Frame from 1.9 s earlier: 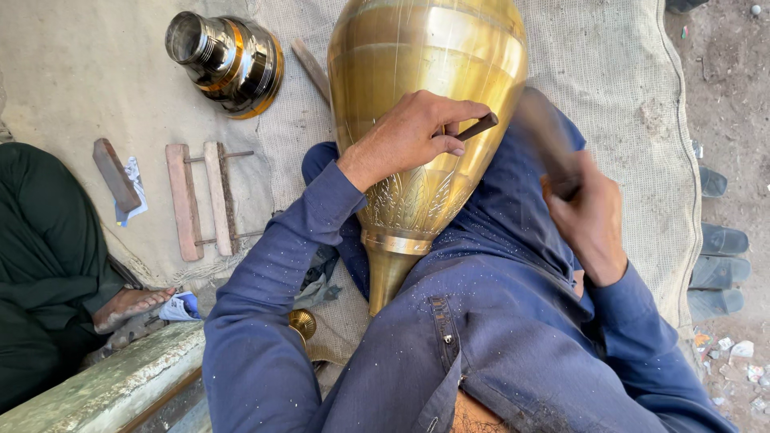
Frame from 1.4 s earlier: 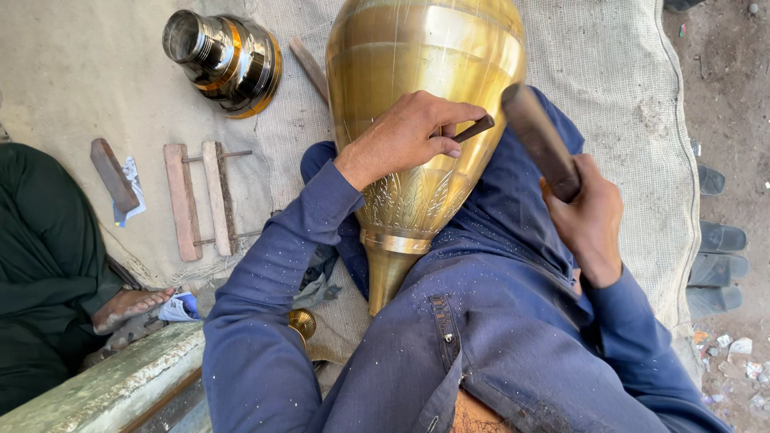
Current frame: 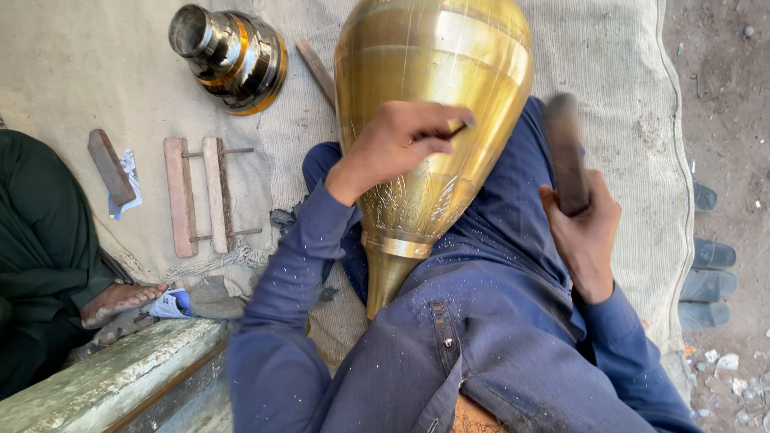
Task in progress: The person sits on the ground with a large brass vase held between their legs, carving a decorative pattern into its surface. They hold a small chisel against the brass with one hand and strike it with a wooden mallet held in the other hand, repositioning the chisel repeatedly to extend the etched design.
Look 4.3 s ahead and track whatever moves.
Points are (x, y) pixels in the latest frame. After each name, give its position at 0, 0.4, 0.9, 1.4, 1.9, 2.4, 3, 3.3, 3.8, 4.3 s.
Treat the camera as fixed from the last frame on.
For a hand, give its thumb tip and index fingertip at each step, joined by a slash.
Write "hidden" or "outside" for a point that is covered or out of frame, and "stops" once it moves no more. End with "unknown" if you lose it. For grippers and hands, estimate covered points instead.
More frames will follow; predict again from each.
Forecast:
small metal chisel: (458, 127) (387, 121) (397, 120) (402, 116) (405, 115) (407, 119) (408, 123) (409, 124) (411, 126) (411, 132)
flat wooden mallet stick: (568, 162) (553, 141) (523, 130) (460, 59) (516, 77) (515, 71) (518, 93) (493, 80) (473, 77) (514, 108)
left hand: (450, 147)/(467, 109) (405, 126)/(380, 101) (412, 128)/(389, 91) (417, 126)/(396, 92) (420, 126)/(402, 91) (421, 129)/(401, 94) (422, 132)/(400, 101) (424, 133)/(406, 100) (425, 136)/(406, 104) (426, 138)/(402, 107)
right hand: (541, 191)/(563, 186) (522, 191)/(543, 161) (529, 165)/(544, 102) (482, 97)/(442, 31) (479, 96)/(439, 43) (482, 94)/(446, 42) (482, 109)/(451, 66) (483, 103)/(454, 53) (485, 116)/(457, 60) (482, 124)/(454, 71)

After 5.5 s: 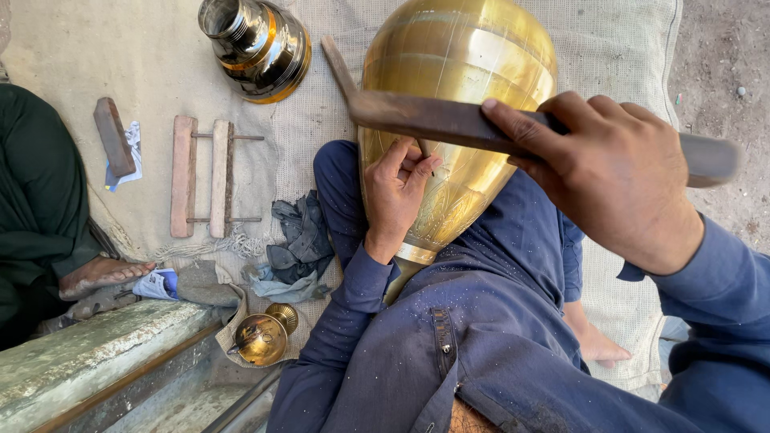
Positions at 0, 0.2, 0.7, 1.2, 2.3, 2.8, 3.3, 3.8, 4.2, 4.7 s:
small metal chisel: (425, 148) (425, 148) (426, 150) (428, 154) (405, 131) (413, 127) (419, 128) (418, 131) (421, 136) (421, 138)
flat wooden mallet stick: (538, 135) (554, 137) (537, 136) (515, 125) (533, 127) (513, 74) (536, 96) (535, 96) (548, 107) (547, 107)
left hand: (438, 158)/(423, 127) (438, 159)/(422, 128) (439, 162)/(423, 130) (441, 169)/(427, 145) (421, 140)/(403, 115) (428, 138)/(413, 107) (432, 140)/(417, 109) (433, 141)/(415, 110) (433, 147)/(416, 115) (434, 147)/(416, 117)
right hand: (510, 160)/(490, 103) (511, 164)/(495, 107) (513, 165)/(498, 108) (523, 170)/(504, 117) (539, 149)/(531, 87) (515, 109)/(499, 37) (501, 129)/(468, 64) (502, 128)/(473, 65) (509, 140)/(481, 78) (509, 137)/(482, 73)

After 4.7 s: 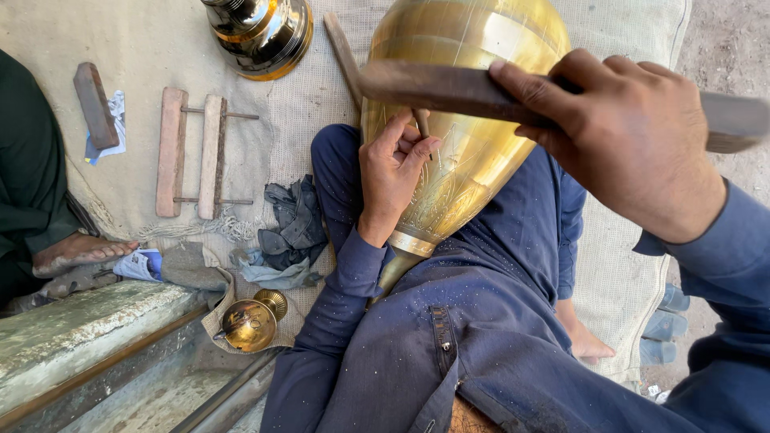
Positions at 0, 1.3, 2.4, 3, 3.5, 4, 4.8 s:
small metal chisel: (423, 127) (425, 138) (427, 146) (427, 148) (428, 150) (430, 160) (430, 103)
flat wooden mallet stick: (559, 102) (556, 121) (560, 140) (522, 117) (545, 134) (575, 161) (563, 104)
left hand: (437, 137)/(419, 105) (438, 149)/(422, 117) (438, 156)/(429, 136) (440, 163)/(427, 137) (441, 163)/(428, 138) (441, 167)/(429, 148) (443, 116)/(431, 77)
right hand: (517, 131)/(496, 62) (517, 152)/(495, 90) (524, 159)/(499, 104) (531, 166)/(512, 108) (539, 171)/(525, 103) (549, 188)/(535, 126) (555, 130)/(561, 64)

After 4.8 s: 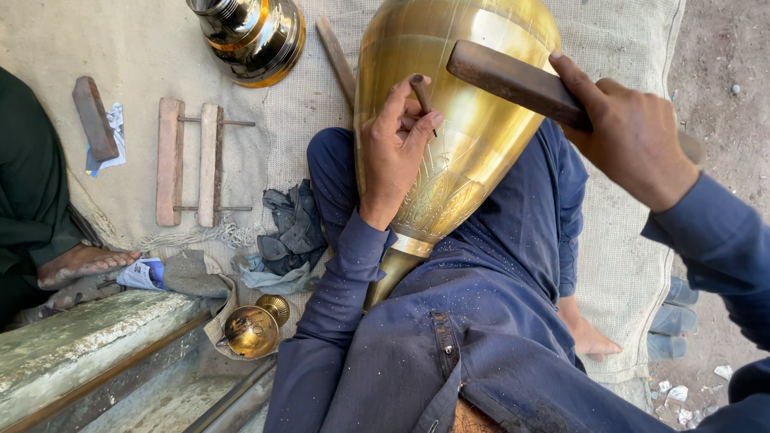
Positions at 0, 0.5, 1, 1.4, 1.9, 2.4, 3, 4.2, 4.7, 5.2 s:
small metal chisel: (425, 102) (431, 99) (431, 103) (432, 105) (432, 107) (432, 108) (432, 115) (434, 119) (435, 124) (435, 126)
flat wooden mallet stick: (559, 99) (560, 43) (569, 60) (581, 59) (593, 52) (588, 77) (583, 89) (580, 72) (589, 98) (579, 88)
left hand: (438, 115)/(425, 76) (446, 113)/(432, 76) (446, 116)/(431, 80) (446, 120)/(433, 81) (444, 122)/(429, 88) (447, 125)/(431, 89) (448, 129)/(435, 94) (447, 134)/(434, 103) (448, 139)/(436, 105) (447, 142)/(436, 108)
right hand: (553, 125)/(556, 58) (564, 80)/(539, 7) (572, 99)/(544, 26) (578, 98)/(554, 27) (567, 107)/(550, 29) (582, 116)/(553, 47) (580, 121)/(558, 36) (563, 131)/(546, 54) (583, 132)/(561, 51) (562, 133)/(549, 58)

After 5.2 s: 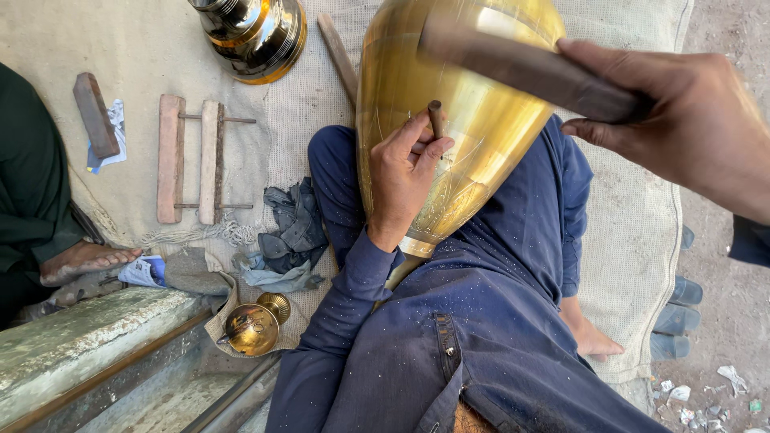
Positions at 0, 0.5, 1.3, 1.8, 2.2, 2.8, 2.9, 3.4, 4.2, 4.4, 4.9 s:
small metal chisel: (437, 125) (438, 127) (439, 135) (440, 139) (439, 142) (392, 129) (392, 117) (481, 128) stops
flat wooden mallet stick: (584, 88) (583, 91) (576, 102) (589, 114) (582, 123) (601, 178) (573, 172) (561, 178) (573, 176) (562, 178) (606, 173)
left hand: (449, 140)/(438, 106) (450, 142)/(437, 112) (450, 150)/(439, 121) (451, 152)/(440, 124) (450, 155)/(439, 126) (415, 139)/(404, 118) (408, 129)/(398, 104) (471, 146)/(498, 107) (474, 153)/(505, 116) (469, 154)/(496, 116) (469, 153)/(496, 115)
right hand: (566, 133)/(553, 57) (565, 137)/(560, 59) (575, 155)/(553, 85) (593, 151)/(563, 86) (590, 163)/(563, 92) (591, 203)/(609, 128) (547, 199)/(581, 155) (524, 219)/(544, 206) (542, 223)/(579, 214) (538, 232)/(580, 215) (552, 216)/(579, 195)

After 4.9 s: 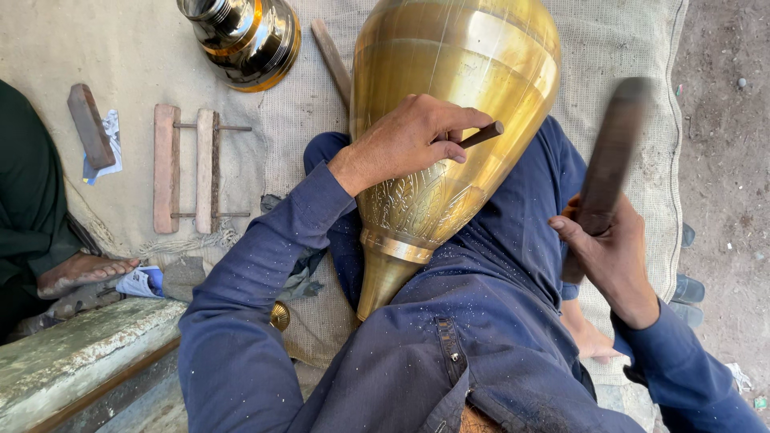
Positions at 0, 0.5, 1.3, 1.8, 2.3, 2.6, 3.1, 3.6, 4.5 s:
small metal chisel: (479, 136) (476, 140) (472, 142) (471, 144) (467, 146) (466, 146) (464, 150) (459, 153) (456, 156)
flat wooden mallet stick: (605, 174) (575, 175) (583, 176) (565, 177) (573, 177) (578, 174) (552, 183) (570, 182) (578, 179)
left hand: (466, 157)/(492, 118) (466, 159)/(491, 121) (462, 163)/(486, 125) (457, 167)/(480, 130) (459, 166)/(484, 131) (455, 168)/(477, 131) (455, 174)/(479, 137) (451, 176)/(471, 141) (449, 178)/(469, 143)
right hand: (551, 218)/(578, 197) (548, 225)/(591, 214) (549, 230)/(578, 203) (547, 233)/(587, 212) (545, 237)/(584, 214) (549, 228)/(587, 206) (543, 239)/(585, 210) (549, 237)/(593, 209) (543, 234)/(586, 200)

